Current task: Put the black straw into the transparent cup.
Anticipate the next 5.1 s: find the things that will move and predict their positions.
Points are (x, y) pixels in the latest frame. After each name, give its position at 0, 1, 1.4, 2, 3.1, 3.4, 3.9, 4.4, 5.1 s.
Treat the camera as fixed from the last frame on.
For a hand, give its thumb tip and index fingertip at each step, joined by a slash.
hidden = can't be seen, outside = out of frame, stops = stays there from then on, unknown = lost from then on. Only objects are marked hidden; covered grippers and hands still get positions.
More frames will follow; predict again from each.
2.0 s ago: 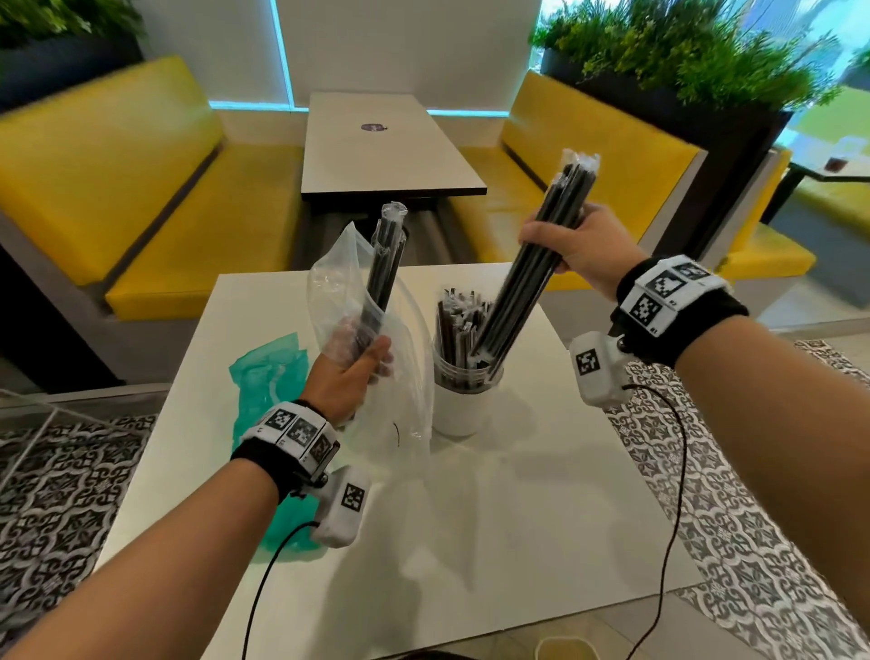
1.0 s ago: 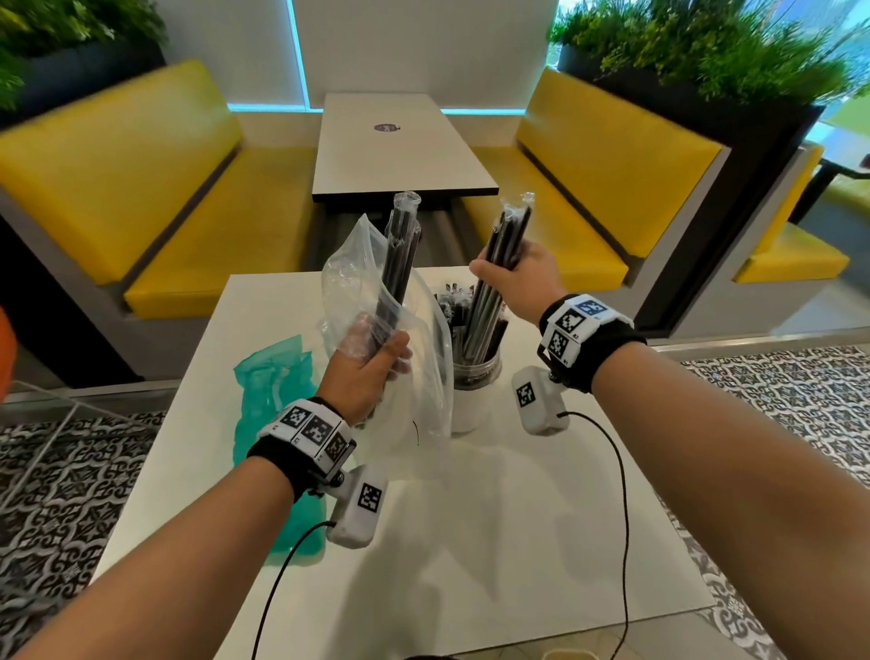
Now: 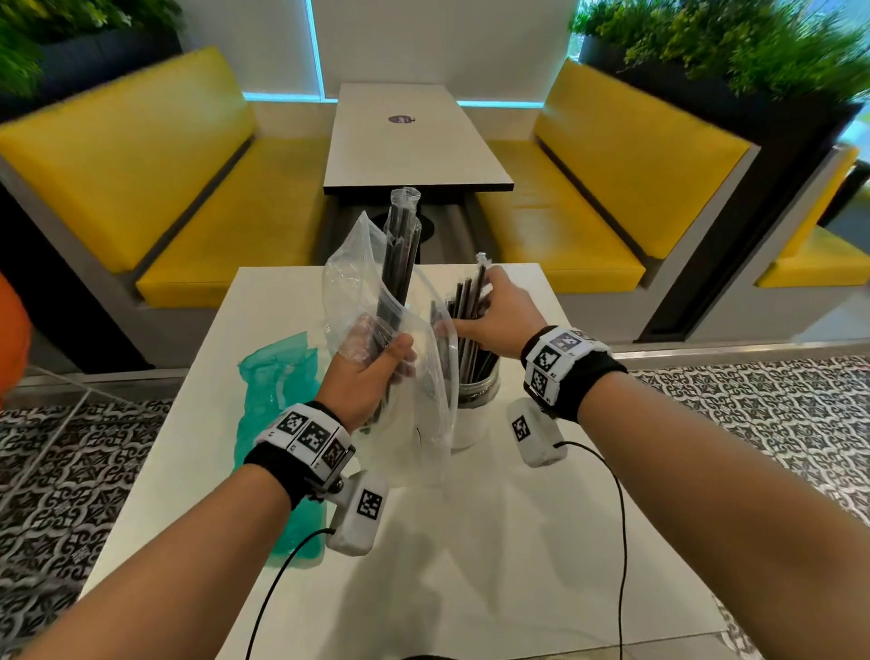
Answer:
bunch of wrapped black straws: (393, 293) (365, 305) (363, 306) (371, 309) (442, 257) (485, 242) (497, 248) (471, 270) (513, 226)
clear plastic bag: (391, 346) (365, 361) (366, 360) (376, 362) (382, 371) (374, 367) (372, 365) (386, 366) (375, 356)
left hand: (405, 330)/(403, 334) (375, 341)/(376, 343) (375, 339)/(376, 338) (389, 344)/(385, 334) (404, 377)/(389, 354) (397, 369)/(381, 346) (390, 366)/(378, 344) (408, 369)/(392, 341) (396, 361)/(379, 334)
right hand: (434, 320)/(470, 286) (443, 300)/(448, 279) (439, 326)/(439, 295) (356, 251)/(379, 260) (453, 192)/(458, 204) (491, 181)/(497, 196) (510, 185)/(518, 200) (474, 211)/(484, 221) (517, 154)/(530, 162)

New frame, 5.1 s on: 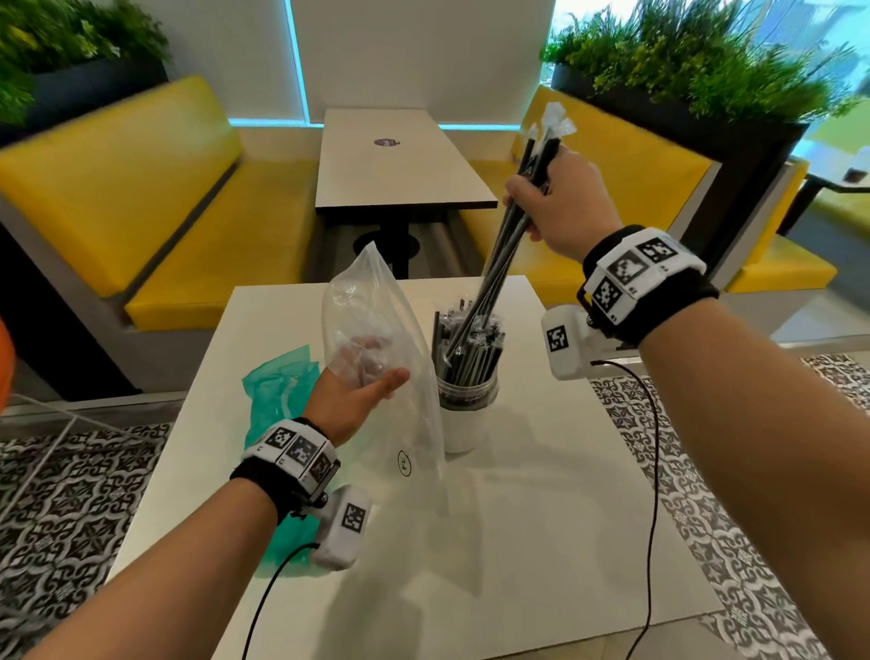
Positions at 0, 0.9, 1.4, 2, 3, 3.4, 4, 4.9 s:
bunch of wrapped black straws: (508, 238) (465, 329) (467, 325) hidden hidden hidden hidden hidden
clear plastic bag: (385, 362) (382, 362) (380, 359) (382, 361) (376, 361) (376, 361) (371, 369) (349, 385)
left hand: (404, 366)/(387, 341) (401, 365)/(386, 342) (397, 359)/(380, 336) (400, 360)/(382, 339) (392, 358)/(376, 337) (392, 359)/(378, 338) (388, 366)/(371, 346) (365, 379)/(346, 356)
right hand: (511, 174)/(522, 181) (450, 310)/(468, 304) (454, 287)/(488, 250) (455, 297)/(462, 284) (446, 286)/(462, 273) (449, 294)/(448, 290) (439, 314)/(440, 293) (436, 314)/(424, 292)

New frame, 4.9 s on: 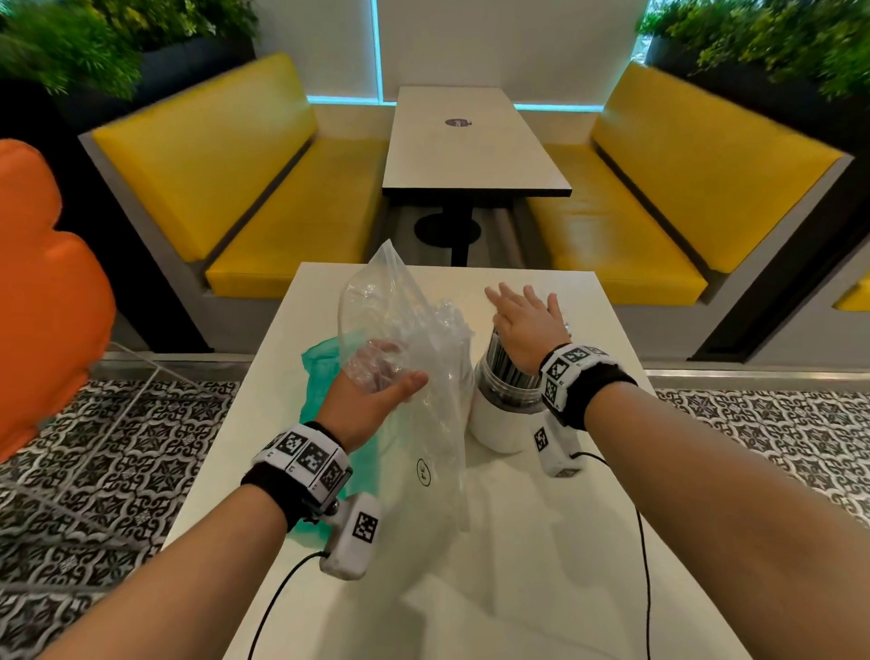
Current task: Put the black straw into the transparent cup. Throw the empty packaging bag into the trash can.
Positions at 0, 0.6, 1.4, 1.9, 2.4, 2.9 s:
clear plastic bag: (405, 377) (394, 382) hidden hidden hidden (801, 540)
green plastic bag: (333, 422) (333, 422) (333, 422) (527, 492) (644, 534) (722, 562)

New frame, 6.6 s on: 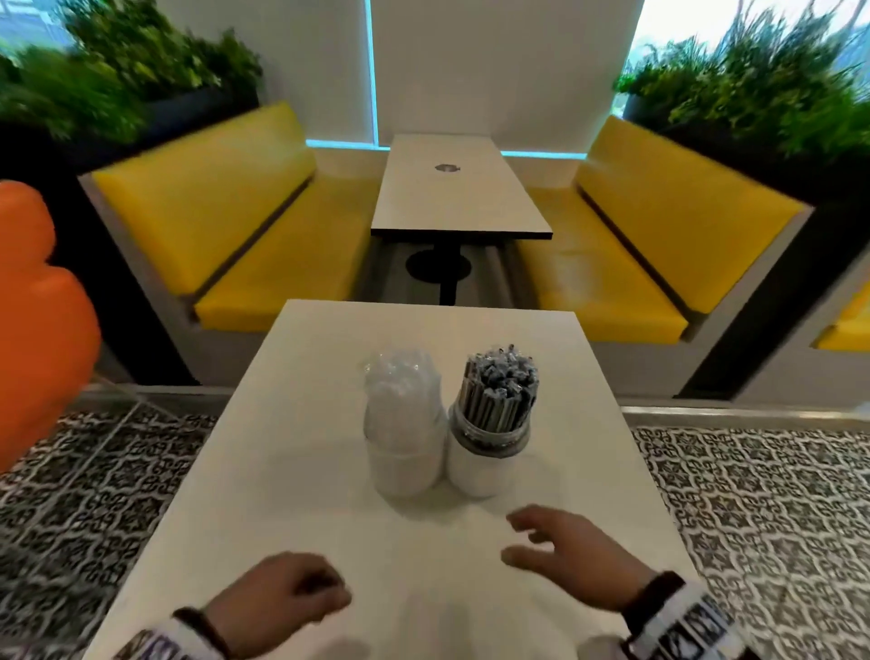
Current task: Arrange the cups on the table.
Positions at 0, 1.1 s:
transparent cup of black straws: (485, 453) (480, 347)
transparent cup of clear straws: (405, 450) (396, 339)

